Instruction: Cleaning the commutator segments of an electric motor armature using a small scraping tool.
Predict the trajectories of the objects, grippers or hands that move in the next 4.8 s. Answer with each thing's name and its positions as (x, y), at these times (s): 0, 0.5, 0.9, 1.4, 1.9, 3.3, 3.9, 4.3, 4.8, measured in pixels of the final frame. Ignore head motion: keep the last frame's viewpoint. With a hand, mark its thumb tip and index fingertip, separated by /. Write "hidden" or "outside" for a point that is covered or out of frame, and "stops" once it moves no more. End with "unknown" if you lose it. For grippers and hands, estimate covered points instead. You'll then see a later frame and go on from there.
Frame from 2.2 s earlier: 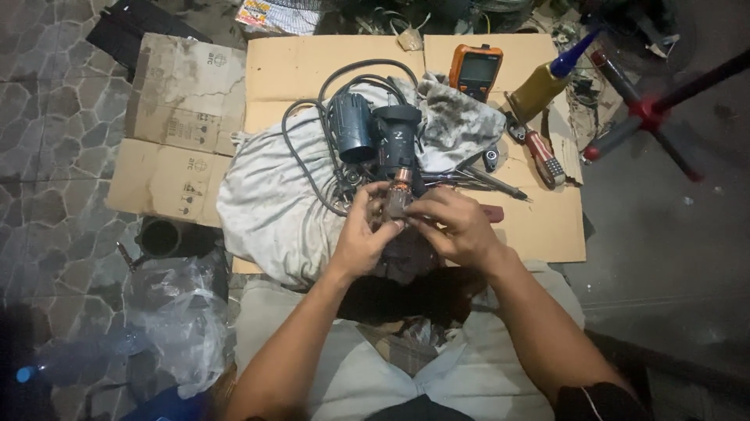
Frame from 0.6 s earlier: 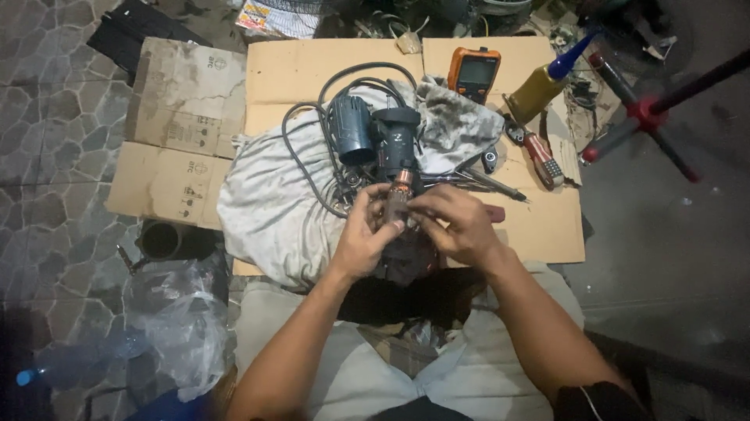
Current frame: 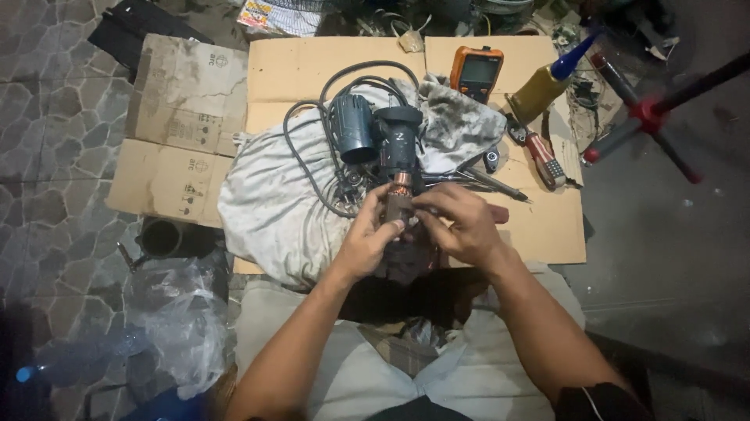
motor armature with copper commutator: (398, 209) (398, 208) (396, 207) (395, 209) (384, 203) (380, 207) (376, 202) (378, 203) (376, 209)
flat maroon scraping blade: (461, 208) (460, 208) (459, 210) (460, 210) (479, 185) (488, 188) (483, 195) stops
thin metal pick: hidden hidden hidden hidden hidden hidden (482, 176) (426, 203) (434, 202)
left hand: (401, 225)/(397, 186) (401, 225)/(395, 186) (399, 223)/(393, 184) (402, 222)/(392, 185) (382, 204)/(377, 180) (374, 203)/(372, 181) (376, 205)/(370, 175) (383, 208)/(374, 176) (382, 209)/(371, 186)
right hand: (418, 213)/(414, 205) (419, 215)/(415, 204) (418, 217)/(413, 208) (416, 216)/(413, 206) (454, 176)/(451, 167) (471, 179)/(471, 174) (490, 186)/(480, 173) (435, 203)/(420, 184) (424, 206)/(412, 190)

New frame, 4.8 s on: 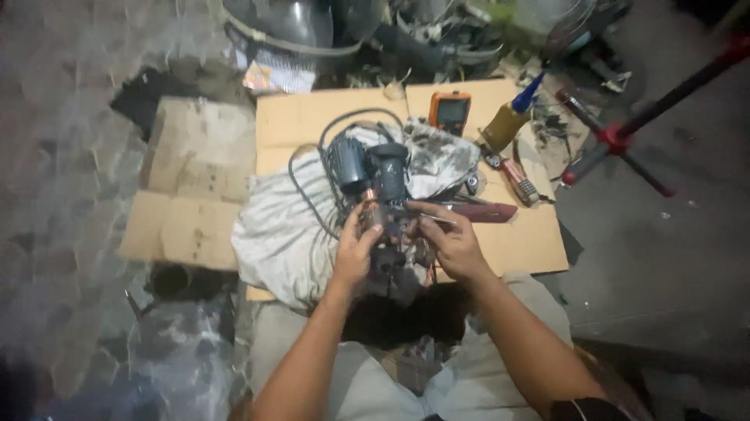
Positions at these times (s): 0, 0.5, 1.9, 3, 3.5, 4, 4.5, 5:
motor armature with copper commutator: (375, 223) (381, 281) (383, 210) (391, 217) stops
thin metal pick: (431, 218) hidden (429, 202) (442, 227) (434, 239) (426, 241) (423, 242) (428, 238)
left hand: (382, 224)/(370, 201) (384, 284)/(376, 266) (390, 221)/(379, 189) (402, 225)/(390, 194) (400, 227)/(392, 196) (397, 222)/(386, 193) stops
right hand: (422, 222)/(411, 205) (432, 274)/(418, 271) (427, 206)/(426, 199) (410, 227)/(417, 219) (406, 229)/(407, 227) stops

